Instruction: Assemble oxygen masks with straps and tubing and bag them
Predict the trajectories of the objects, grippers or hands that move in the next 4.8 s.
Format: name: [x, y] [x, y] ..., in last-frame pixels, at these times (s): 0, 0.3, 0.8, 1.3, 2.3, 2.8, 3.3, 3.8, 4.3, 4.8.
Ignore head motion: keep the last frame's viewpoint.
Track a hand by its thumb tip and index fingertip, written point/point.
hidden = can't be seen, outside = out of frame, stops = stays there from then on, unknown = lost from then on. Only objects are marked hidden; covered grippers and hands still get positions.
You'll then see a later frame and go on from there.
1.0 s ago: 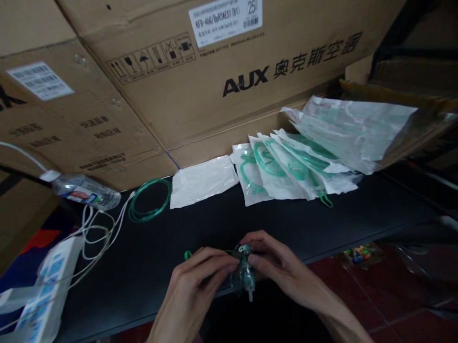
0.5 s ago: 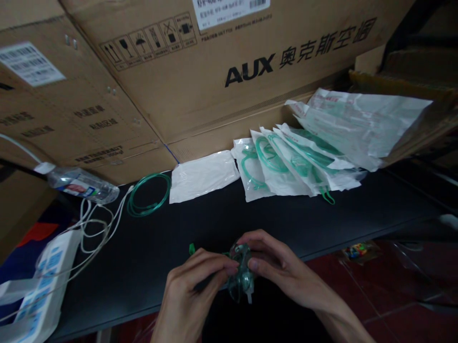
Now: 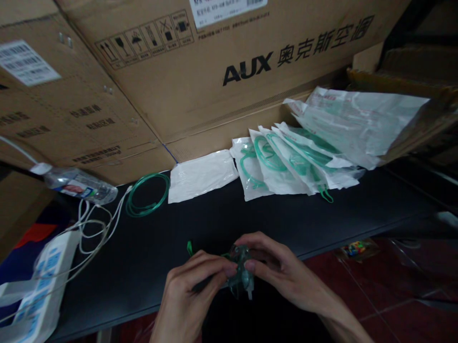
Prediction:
clear oxygen mask with green strap: [242, 270] [244, 268] [244, 264] [237, 254] [231, 264] [225, 254] [239, 246] [254, 237] [254, 243] [252, 238]
coiled green tubing: [148, 194] [148, 194] [148, 194] [148, 194] [148, 194] [148, 194] [144, 201] [178, 248] [179, 244] [174, 250]
left hand: [229, 270]/[239, 271] [231, 271]/[239, 269] [234, 274]/[235, 252] [234, 271]/[237, 262] [220, 266]/[225, 259] [212, 240]/[215, 235] [151, 220]/[151, 221] [205, 251]/[206, 244] [204, 249]/[207, 246] [208, 241]/[206, 236]
right hand: [244, 265]/[235, 248] [243, 264]/[234, 249] [244, 262]/[242, 251] [241, 262]/[235, 269] [256, 243]/[253, 249] [230, 261]/[219, 243] unknown

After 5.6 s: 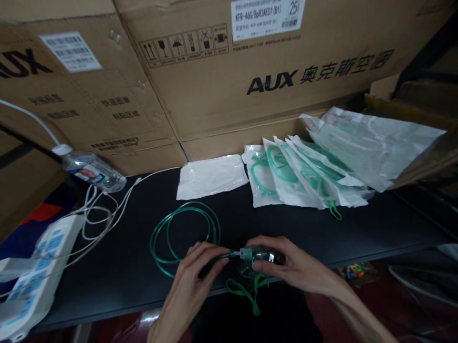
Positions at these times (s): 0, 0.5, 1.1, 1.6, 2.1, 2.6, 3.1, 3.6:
clear oxygen mask with green strap: [256, 258] [257, 272] [254, 281] [247, 285] [230, 231] [224, 233] [229, 237] [242, 253]
coiled green tubing: [185, 238] [184, 239] [187, 239] [186, 240] [179, 248] [214, 262] [219, 272] [236, 297]
left hand: [224, 260]/[231, 254] [228, 269]/[235, 262] [232, 282]/[239, 278] [234, 281]/[234, 296] [162, 238]/[149, 230] [185, 240]/[190, 229] [191, 240]/[205, 212] [203, 258]/[213, 254]
right hand: [250, 265]/[241, 254] [245, 272]/[244, 273] [242, 284]/[245, 289] [256, 288]/[237, 287] [236, 243]/[219, 250] [232, 242]/[232, 253] [260, 249]/[256, 247] unknown

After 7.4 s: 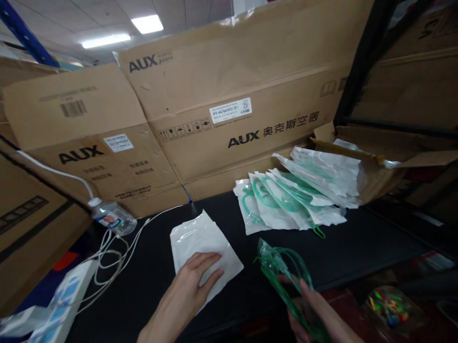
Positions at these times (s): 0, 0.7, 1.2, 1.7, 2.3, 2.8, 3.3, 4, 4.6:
clear oxygen mask with green strap: hidden [262, 281] [245, 339] [252, 313] [266, 280] [269, 273] [266, 288] [238, 268] [236, 280]
coiled green tubing: hidden [281, 291] [281, 324] [281, 322] [288, 296] [290, 296] [286, 307] [251, 305] [252, 311]
white and clear packaging pouch: [204, 252] [201, 255] [203, 254] [202, 251] [205, 253] [208, 258] [207, 261] [203, 256] [193, 255]
left hand: [222, 271]/[227, 258] [231, 257]/[243, 266] [261, 290]/[275, 291] [245, 270]/[250, 265] [231, 289]/[230, 264] [227, 294]/[236, 287] [224, 295]/[230, 276] [215, 279]/[218, 268] [229, 279]/[235, 265]

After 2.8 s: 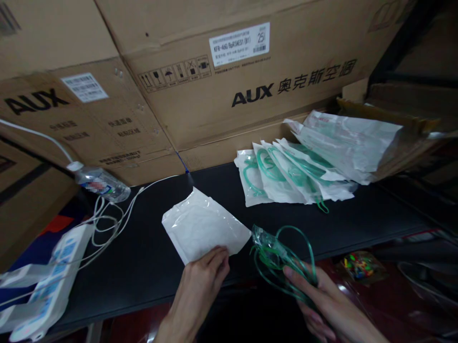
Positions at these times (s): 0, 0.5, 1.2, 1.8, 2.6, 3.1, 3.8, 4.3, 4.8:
clear oxygen mask with green strap: [266, 244] [262, 256] [236, 239] [233, 249] [225, 245] [219, 235] [234, 237] [231, 234] [225, 241]
coiled green tubing: [286, 265] [282, 273] [249, 273] [248, 277] [252, 283] [239, 250] [253, 260] [256, 260] [249, 271]
white and clear packaging pouch: [205, 229] [203, 232] [199, 228] [188, 227] [214, 227] [207, 227] [215, 221] [208, 223] [221, 227]
left hand: [224, 261]/[232, 254] [221, 262]/[227, 246] [212, 249]/[215, 239] [227, 249]/[234, 237] [231, 260]/[242, 256] [242, 256]/[245, 244] [239, 238]/[244, 234] [242, 236]/[244, 226] [247, 255]/[254, 247]
right hand: [284, 269]/[281, 274] [279, 281]/[272, 278] [243, 257]/[238, 266] [234, 267]/[238, 280] [238, 255]/[239, 272] [235, 266]/[229, 262] [235, 279]/[238, 235] [265, 236]/[236, 242] [245, 245]/[239, 255]

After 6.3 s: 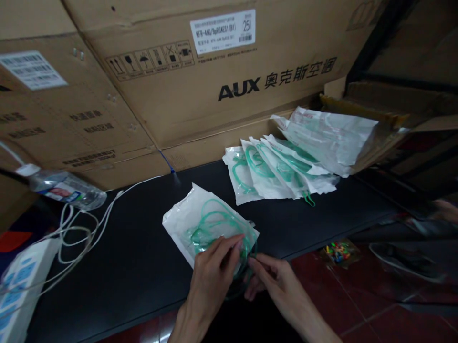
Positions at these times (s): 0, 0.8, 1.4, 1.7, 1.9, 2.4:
coiled green tubing: [225, 238] [222, 227] [218, 227] [209, 226] [204, 223] [203, 225]
white and clear packaging pouch: [209, 227] [214, 228] [217, 237] [210, 233] [204, 227] [201, 230]
left hand: [238, 246]/[245, 237] [246, 249]/[255, 242] [224, 280]/[207, 250] [217, 278]/[199, 247] [210, 274]/[201, 246] [207, 271]/[199, 250]
right hand: [246, 263]/[245, 284] [240, 257]/[234, 259] [268, 258]/[270, 244] [241, 261]/[235, 234] [237, 253]/[235, 245] [225, 243]/[229, 253]

